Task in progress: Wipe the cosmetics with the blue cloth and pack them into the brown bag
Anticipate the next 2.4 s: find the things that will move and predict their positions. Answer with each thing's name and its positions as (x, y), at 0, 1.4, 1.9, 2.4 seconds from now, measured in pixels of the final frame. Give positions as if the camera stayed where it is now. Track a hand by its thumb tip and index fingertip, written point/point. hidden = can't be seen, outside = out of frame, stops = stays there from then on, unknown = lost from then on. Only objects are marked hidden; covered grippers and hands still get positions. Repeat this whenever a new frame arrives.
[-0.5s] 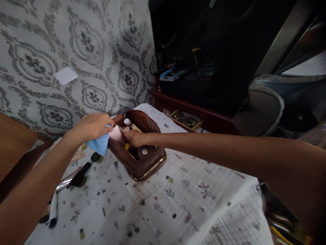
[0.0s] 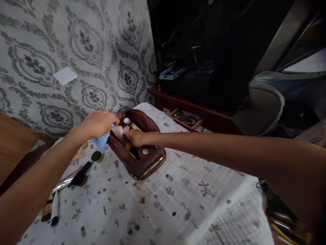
blue cloth: (101, 141) (102, 141) (99, 141) (100, 132)
left hand: (109, 127)/(114, 129) (108, 127)/(116, 130) (110, 127)/(116, 129) (110, 117)/(114, 115)

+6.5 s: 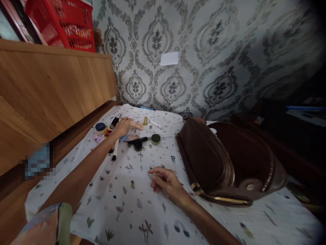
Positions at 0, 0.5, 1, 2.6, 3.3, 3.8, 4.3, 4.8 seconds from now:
blue cloth: (123, 137) (119, 133) (119, 143) (125, 153) (115, 159) (109, 152) (148, 179) (135, 164)
metallic rose-gold tube: (132, 138) (132, 138) (132, 138) (145, 137) (142, 162) stops
small pale yellow jar: hidden hidden hidden hidden hidden (108, 136) (154, 166) (145, 152)
black-lidded jar: (138, 146) (138, 146) (138, 146) (138, 146) (138, 146) (138, 146) (138, 146) (143, 153)
left hand: (127, 126)/(133, 121) (129, 127)/(129, 123) (126, 137)/(128, 137) (137, 143)/(133, 139) (116, 144)/(117, 140) (110, 137)/(108, 133) (156, 168)/(156, 163) (143, 145)/(144, 141)
right hand: (150, 174)/(147, 175) (157, 172)/(151, 175) (157, 172)/(151, 175) (161, 177)/(154, 177) (157, 174)/(151, 176) (157, 176)/(151, 176) (160, 175)/(154, 162) (161, 176)/(154, 173)

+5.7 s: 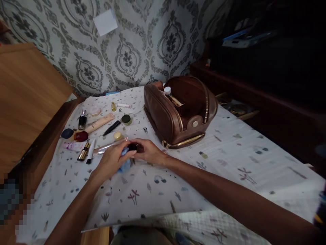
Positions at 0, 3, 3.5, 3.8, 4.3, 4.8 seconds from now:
blue cloth: (125, 161) hidden (157, 169) (178, 147) hidden hidden
black-lidded jar: (133, 147) (160, 142) (173, 134) (184, 103) (177, 110) (176, 112)
right hand: (129, 156)/(126, 143) (172, 151)/(164, 127) (186, 143)/(178, 120) (191, 107)/(188, 91) (185, 108)/(176, 107) (179, 105)/(175, 104)

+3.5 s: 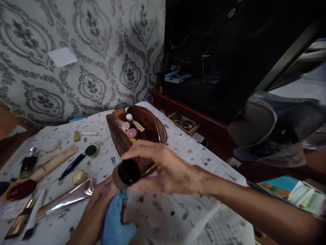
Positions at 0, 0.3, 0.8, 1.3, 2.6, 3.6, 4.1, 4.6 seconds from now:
blue cloth: (116, 221) (133, 187) hidden hidden hidden hidden hidden hidden
black-lidded jar: (126, 174) (136, 136) (137, 137) (138, 138) (140, 136) hidden hidden (141, 140)
left hand: (115, 178)/(120, 174) (137, 178)/(142, 156) (135, 174)/(142, 155) (135, 175)/(140, 155) (135, 175)/(141, 153) (134, 175)/(143, 156) (135, 176)/(141, 155) (138, 175)/(142, 154)
right hand: (128, 194)/(120, 165) (137, 144)/(132, 130) (141, 137)/(134, 136) (138, 133)/(136, 132) (143, 129)/(140, 129) (143, 143)/(140, 144) (143, 143)/(147, 148) (156, 164)/(152, 161)

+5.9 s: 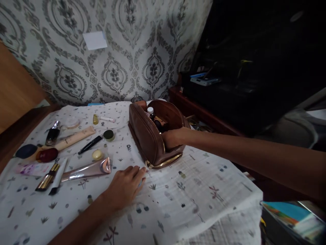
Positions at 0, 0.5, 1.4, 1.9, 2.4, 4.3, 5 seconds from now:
blue cloth: hidden (140, 154) (148, 152) (149, 151) (149, 152) (146, 160) (125, 176)
brown cosmetics bag: (158, 135) (158, 134) (167, 133) (167, 131) (166, 132) (164, 132) (161, 134)
left hand: (141, 177)/(145, 169) (147, 152)/(159, 135) (145, 146)/(159, 131) (144, 146)/(159, 131) (147, 147)/(159, 130) (148, 154)/(158, 137) (124, 178)/(129, 172)

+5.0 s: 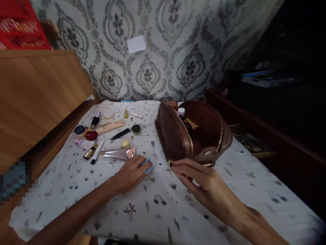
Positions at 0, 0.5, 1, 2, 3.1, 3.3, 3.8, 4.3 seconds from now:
blue cloth: (148, 167) (133, 123) (140, 129) (143, 162) (126, 170) (126, 169) (132, 166) (139, 164)
green-lidded jar: (136, 129) (136, 129) (139, 138) (146, 161) (137, 161) (137, 162) (137, 160) (145, 154)
left hand: (147, 169)/(152, 165) (133, 126)/(135, 122) (141, 132)/(139, 127) (147, 157)/(144, 147) (136, 150)/(143, 153) (135, 147)/(143, 153) unknown
right hand: (180, 171)/(171, 174) (140, 161)/(136, 162) (143, 161)/(139, 162) (144, 166)/(140, 154) (135, 174)/(139, 149) (135, 174)/(139, 150) (137, 173)/(140, 152) (144, 160)/(146, 147)

